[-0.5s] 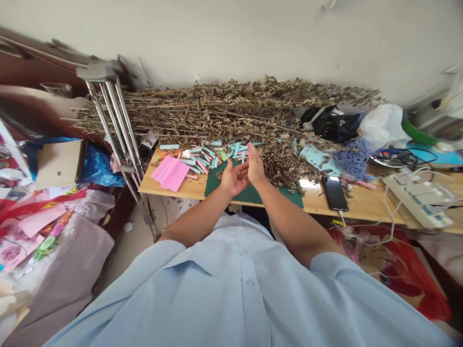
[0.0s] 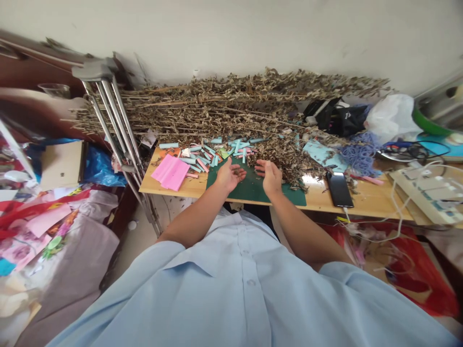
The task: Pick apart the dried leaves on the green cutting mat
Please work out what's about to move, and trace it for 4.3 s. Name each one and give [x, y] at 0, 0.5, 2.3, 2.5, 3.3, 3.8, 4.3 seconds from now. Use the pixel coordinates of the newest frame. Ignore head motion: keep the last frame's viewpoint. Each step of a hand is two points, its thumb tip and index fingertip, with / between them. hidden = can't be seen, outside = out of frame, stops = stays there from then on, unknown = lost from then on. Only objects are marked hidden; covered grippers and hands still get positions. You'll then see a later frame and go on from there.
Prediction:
wad of crushed dried leaves: [236, 173] hidden hidden [223, 172] stops
left hand: [230, 158]/[239, 164] [238, 166]/[239, 161] [245, 148]/[251, 135] [267, 177]/[267, 157] [248, 181]/[249, 179] stops
right hand: [269, 162]/[259, 161] [264, 178]/[258, 176] [252, 161]/[249, 148] [253, 161]/[243, 149] [281, 149]/[279, 153] [251, 161]/[250, 151] [252, 163]/[252, 161]

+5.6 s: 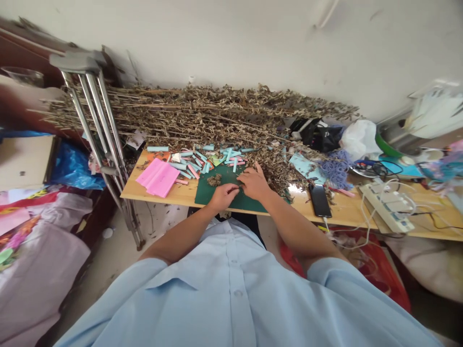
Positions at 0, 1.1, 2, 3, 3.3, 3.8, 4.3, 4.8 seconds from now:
left hand: [238, 191]/[239, 189] [238, 191]/[238, 179] [240, 189]/[242, 184] [238, 183]/[240, 180] [244, 184]/[244, 176] [241, 190]/[241, 188] [237, 187]/[236, 191] [239, 190]/[239, 194]
right hand: [242, 185]/[237, 181] [249, 191]/[249, 177] [246, 190]/[240, 185] [247, 185]/[244, 182] [255, 179]/[256, 174] [241, 191]/[241, 187] [244, 188]/[244, 188] [239, 191]/[239, 190]

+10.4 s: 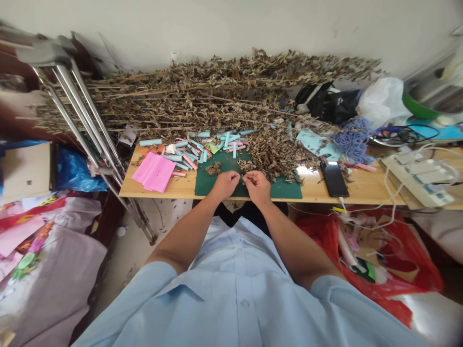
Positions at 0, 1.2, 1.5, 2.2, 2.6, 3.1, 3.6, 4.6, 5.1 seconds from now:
small bunch of dried leaves: [242, 178] [241, 178] [241, 178] [244, 178] [242, 178] [242, 179] [242, 177] [245, 169] [250, 167]
left hand: [238, 177]/[240, 181] [240, 180]/[242, 181] [239, 180]/[242, 182] [238, 178]/[241, 180] [240, 179]/[242, 181] [238, 179]/[241, 181] [235, 177]/[239, 177] [246, 188]/[248, 187] [242, 181]/[245, 178]
right hand: [245, 177]/[247, 175] [244, 178]/[246, 172] [243, 178]/[246, 171] [247, 177]/[250, 173] [243, 178]/[247, 172] [245, 178]/[247, 174] [246, 176]/[247, 174] [249, 172]/[245, 167] [262, 160]/[261, 157]

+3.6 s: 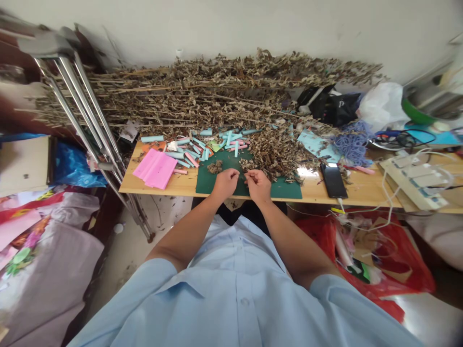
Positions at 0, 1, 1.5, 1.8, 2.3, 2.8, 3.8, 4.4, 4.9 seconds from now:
small bunch of dried leaves: [244, 175] [246, 168] [252, 166] [243, 167] [240, 175] [240, 178] stops
left hand: [237, 176]/[241, 175] [247, 186]/[249, 186] [244, 180]/[247, 177] [239, 175]/[239, 165] [239, 177]/[240, 174] [239, 177]/[240, 176] [240, 177]/[240, 174] [239, 176]/[238, 172] [238, 177]/[241, 175]
right hand: [247, 175]/[248, 173] [251, 172]/[246, 166] [264, 159]/[263, 157] [249, 171]/[246, 169] [244, 177]/[237, 173] [244, 178]/[240, 177] [245, 176]/[241, 177] [245, 177]/[244, 169] [245, 177]/[244, 169]

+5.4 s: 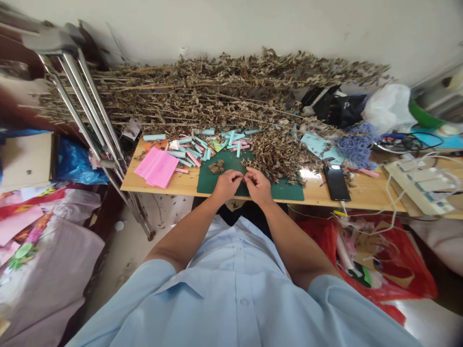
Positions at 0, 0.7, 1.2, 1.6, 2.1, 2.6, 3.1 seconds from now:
right hand: [246, 178]/[247, 169] [249, 199]/[243, 194] [245, 179]/[244, 172] stops

